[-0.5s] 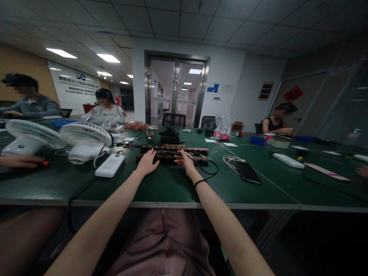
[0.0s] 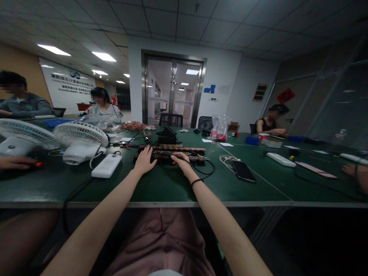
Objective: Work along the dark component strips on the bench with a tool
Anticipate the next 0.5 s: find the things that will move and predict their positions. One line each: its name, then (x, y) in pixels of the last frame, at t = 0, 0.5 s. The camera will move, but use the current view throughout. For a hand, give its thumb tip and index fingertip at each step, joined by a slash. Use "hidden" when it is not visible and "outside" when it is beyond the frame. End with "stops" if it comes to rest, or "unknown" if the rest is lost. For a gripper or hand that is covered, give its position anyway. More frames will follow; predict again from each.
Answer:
left hand: (155, 160)/(152, 148) (173, 164)/(176, 150)

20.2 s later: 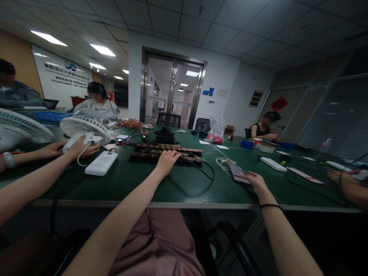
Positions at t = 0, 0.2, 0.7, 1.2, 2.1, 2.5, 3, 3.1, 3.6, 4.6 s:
left hand: (173, 158)/(180, 156) (170, 157)/(178, 152) (168, 154)/(176, 146) (152, 149)/(150, 152) (146, 154)/(145, 158) (146, 149)/(143, 154) (146, 151)/(144, 155) stops
right hand: (240, 173)/(248, 172) (245, 161)/(248, 168) (175, 147)/(174, 149) (186, 146)/(182, 147) (181, 150)/(177, 154) (181, 151)/(179, 153) (180, 149)/(179, 151) (180, 149)/(179, 150) (176, 149)/(175, 151) (173, 150)/(173, 152)

